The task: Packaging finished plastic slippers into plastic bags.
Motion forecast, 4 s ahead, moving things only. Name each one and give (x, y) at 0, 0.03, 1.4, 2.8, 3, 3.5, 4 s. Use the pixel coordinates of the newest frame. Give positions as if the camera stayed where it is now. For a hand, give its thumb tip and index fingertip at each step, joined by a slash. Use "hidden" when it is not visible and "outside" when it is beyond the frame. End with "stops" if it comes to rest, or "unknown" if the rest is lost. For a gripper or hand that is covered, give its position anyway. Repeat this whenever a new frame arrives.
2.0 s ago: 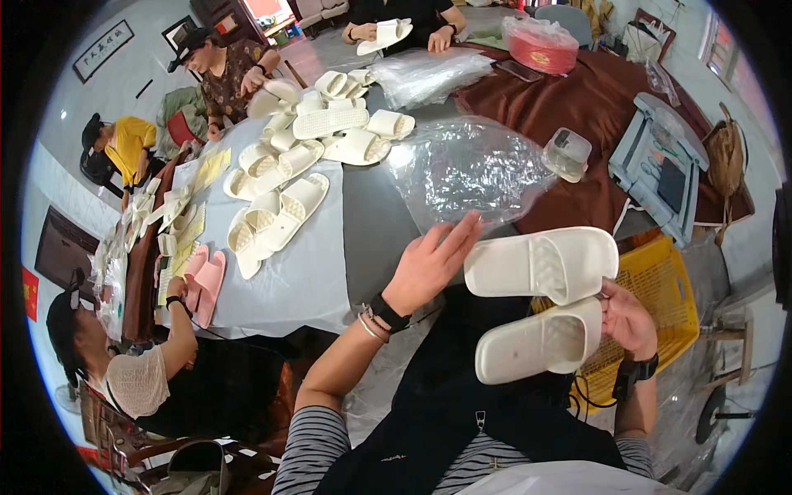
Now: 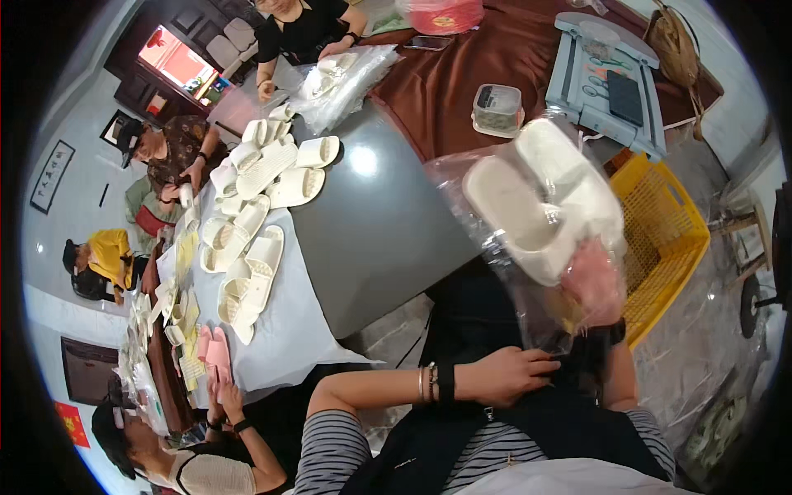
pair of white slippers: (544, 204) (560, 203) (575, 252) stops
clear plastic bag: (532, 229) (548, 226) (580, 258) stops
stack of clear plastic bags: (346, 89) (346, 89) (346, 89) (346, 89) (342, 83) (343, 85) (386, 172)
left hand: (518, 388)/(553, 373) (520, 390)/(554, 378) (472, 255)/(487, 214) (396, 279)/(376, 261) (398, 278)/(377, 260) (393, 284)/(375, 264) (385, 202)/(404, 203)
right hand: (574, 256)/(573, 241) (584, 254)/(585, 243) (595, 280)/(591, 278) (372, 101)/(340, 96) (365, 95)/(346, 89) (386, 74)/(377, 78) (482, 191)/(448, 186)

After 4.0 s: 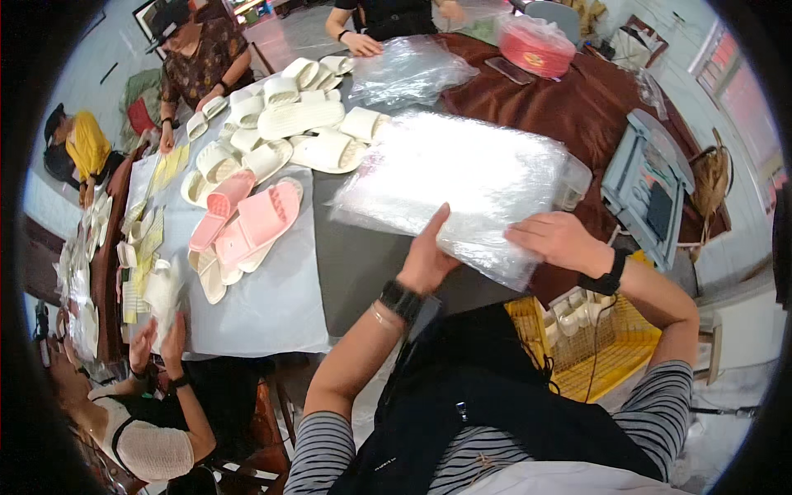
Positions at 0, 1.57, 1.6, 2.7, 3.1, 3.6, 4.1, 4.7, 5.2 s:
stack of clear plastic bags: (455, 188) (519, 152) stops
small clear lidded container: (573, 182) (572, 166) (562, 164) (570, 162) stops
pair of pink slippers: (247, 220) (247, 220) (247, 220) (247, 220) (247, 220) (247, 220) (224, 237) (317, 286) (307, 305)
clear plastic bag: hidden (498, 176) (486, 175) (429, 194) (403, 219) (397, 200) (397, 235) stops
left hand: (437, 215)/(443, 219) (447, 169)/(444, 173) (442, 174)/(442, 178) (358, 209)/(358, 207) (340, 234)/(342, 225) (359, 283)/(316, 259) (428, 316)/(420, 282) (431, 313)/(418, 280) (431, 321)/(424, 303)
right hand: (532, 246)/(508, 230) (560, 174)/(576, 132) (558, 176)/(573, 134) (540, 151)/(552, 106) (408, 120)/(394, 94) (458, 225)/(444, 221) (295, 228)/(287, 198) (345, 245)/(324, 210) (331, 290)/(323, 286)

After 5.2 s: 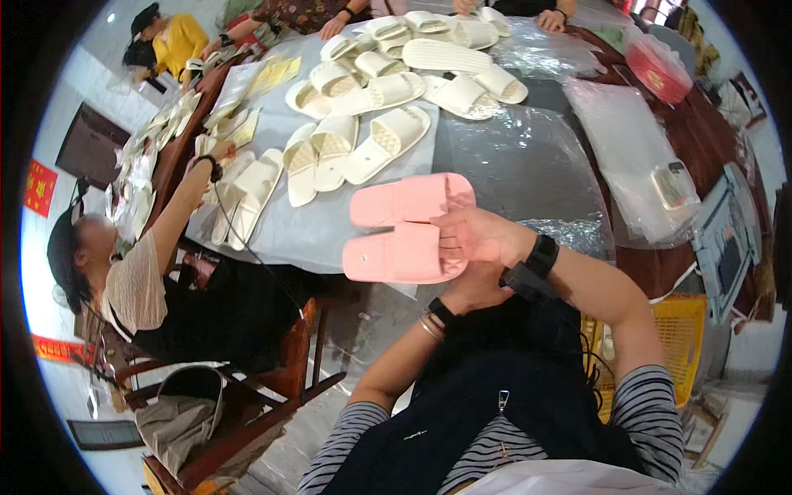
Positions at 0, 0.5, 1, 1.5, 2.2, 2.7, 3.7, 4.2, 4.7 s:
pair of pink slippers: (408, 229) (619, 249) (594, 314) (588, 287) (543, 208) (547, 210) (660, 369) hidden hidden
clear plastic bag: (526, 186) (526, 186) (530, 195) (535, 195) (559, 232) (552, 247) (657, 365) hidden hidden
left hand: (515, 286)/(512, 267) (513, 286)/(513, 245) (517, 261)/(520, 246) (501, 258)/(549, 233) (547, 326)/(610, 308) (500, 313)/(533, 298) (594, 343)/(631, 320) (556, 259)/(570, 229) (568, 268)/(578, 239)
right hand: (438, 221)/(425, 218) (675, 271)/(661, 258) (647, 331)/(627, 321) (639, 318)/(612, 296) (586, 237)/(555, 215) (627, 331)/(630, 312) (648, 408)/(650, 398) (590, 372)/(595, 374) (602, 364)/(595, 364)

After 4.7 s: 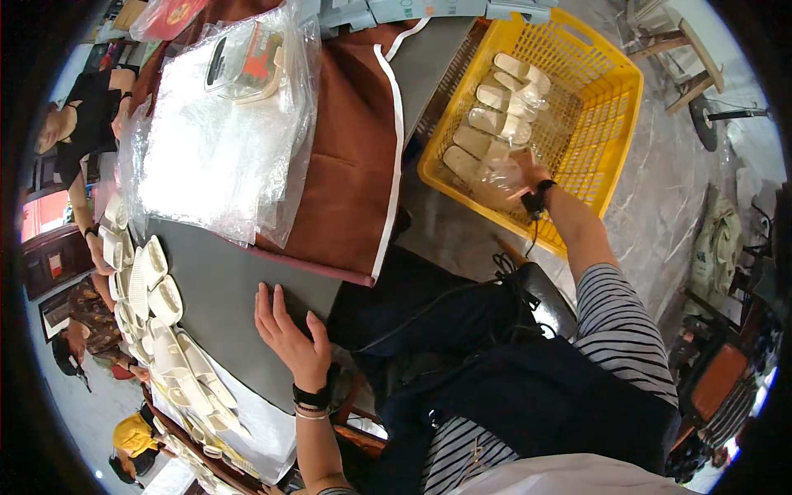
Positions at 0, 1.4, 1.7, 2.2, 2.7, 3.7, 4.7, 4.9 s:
pair of white slippers: hidden hidden (181, 372) (181, 372) (181, 372) (181, 372) (174, 351) (171, 382)
clear plastic bag: hidden hidden hidden (207, 180) (239, 312) (183, 336) (192, 365) (192, 365)
left hand: (306, 312)/(277, 286) (300, 317)/(270, 293) (269, 282)/(229, 267) (227, 216)/(215, 217) (254, 353)/(247, 348) (303, 338)/(245, 342) (169, 357)/(171, 358) (165, 390)/(167, 393)
right hand: (519, 158)/(515, 165) (532, 147)/(533, 128) (454, 139)/(425, 140) (251, 183)/(238, 126) (245, 169)/(240, 135) (265, 305)/(249, 266) (277, 332)/(247, 308) (285, 334)/(251, 325)

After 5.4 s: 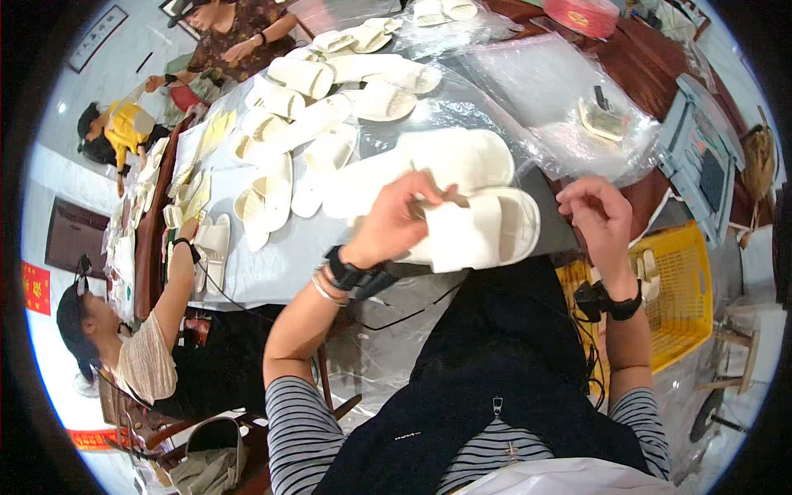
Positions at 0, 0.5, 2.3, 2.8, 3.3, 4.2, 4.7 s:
pair of white slippers: (439, 200) (486, 234) (536, 221) (497, 229) (484, 228) (463, 189) (464, 187)
clear plastic bag: (452, 136) (452, 136) (467, 180) (456, 219) (453, 214) (468, 186) (471, 190)
left hand: (445, 215)/(439, 204) (488, 262)/(500, 252) (486, 264)/(507, 250) (506, 287)/(526, 272) (522, 237)/(522, 192) (553, 286)/(573, 238) (483, 234)/(481, 193)
right hand: (566, 207)/(560, 200) (540, 247)/(548, 208) (585, 254)/(596, 233) (544, 258)/(547, 229) (535, 257)/(537, 235) (506, 220)/(513, 204) (541, 238)/(539, 221)

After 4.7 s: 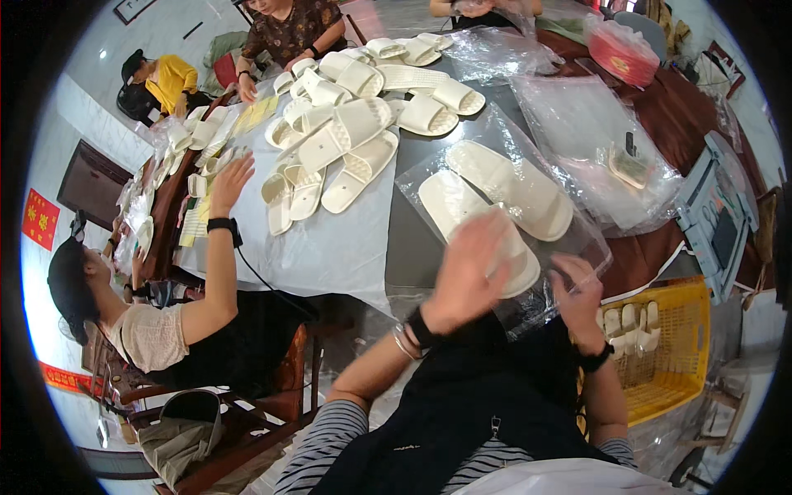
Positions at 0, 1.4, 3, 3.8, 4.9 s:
pair of white slippers: (495, 213) (524, 302) (642, 346) stops
clear plastic bag: (501, 217) (526, 293) (643, 349) stops
left hand: (506, 260)/(511, 221) (407, 297)/(405, 291) (539, 313)/(557, 293) (558, 180)/(520, 162) (408, 291)/(413, 259)
right hand: (556, 274)/(558, 258) (564, 308)/(569, 303) (610, 379)/(605, 385) (618, 191)/(624, 155) (524, 194)/(531, 164)

